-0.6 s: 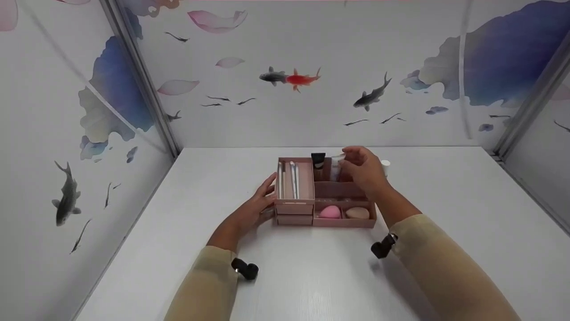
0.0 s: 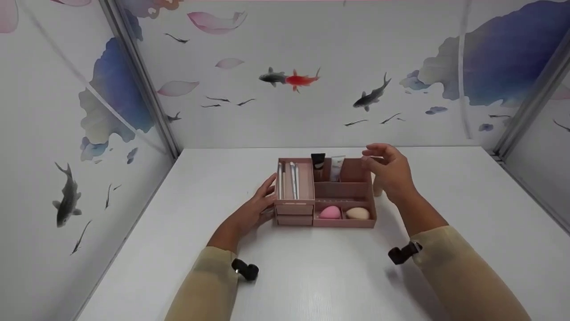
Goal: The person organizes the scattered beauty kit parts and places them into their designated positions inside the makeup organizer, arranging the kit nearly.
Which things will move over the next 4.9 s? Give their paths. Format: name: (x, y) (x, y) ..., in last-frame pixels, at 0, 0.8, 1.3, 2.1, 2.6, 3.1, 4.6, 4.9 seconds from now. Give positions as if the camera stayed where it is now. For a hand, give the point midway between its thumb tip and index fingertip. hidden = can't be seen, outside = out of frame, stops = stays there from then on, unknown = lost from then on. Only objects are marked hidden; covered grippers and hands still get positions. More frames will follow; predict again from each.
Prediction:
beige foundation bottle with white cap: (378, 184) (378, 184) (378, 184) (381, 178) (381, 180) (382, 179) (363, 159) (358, 159)
right hand: (367, 155) (393, 158) (393, 164) (384, 177) (384, 173) (385, 170) (367, 145) (362, 146)

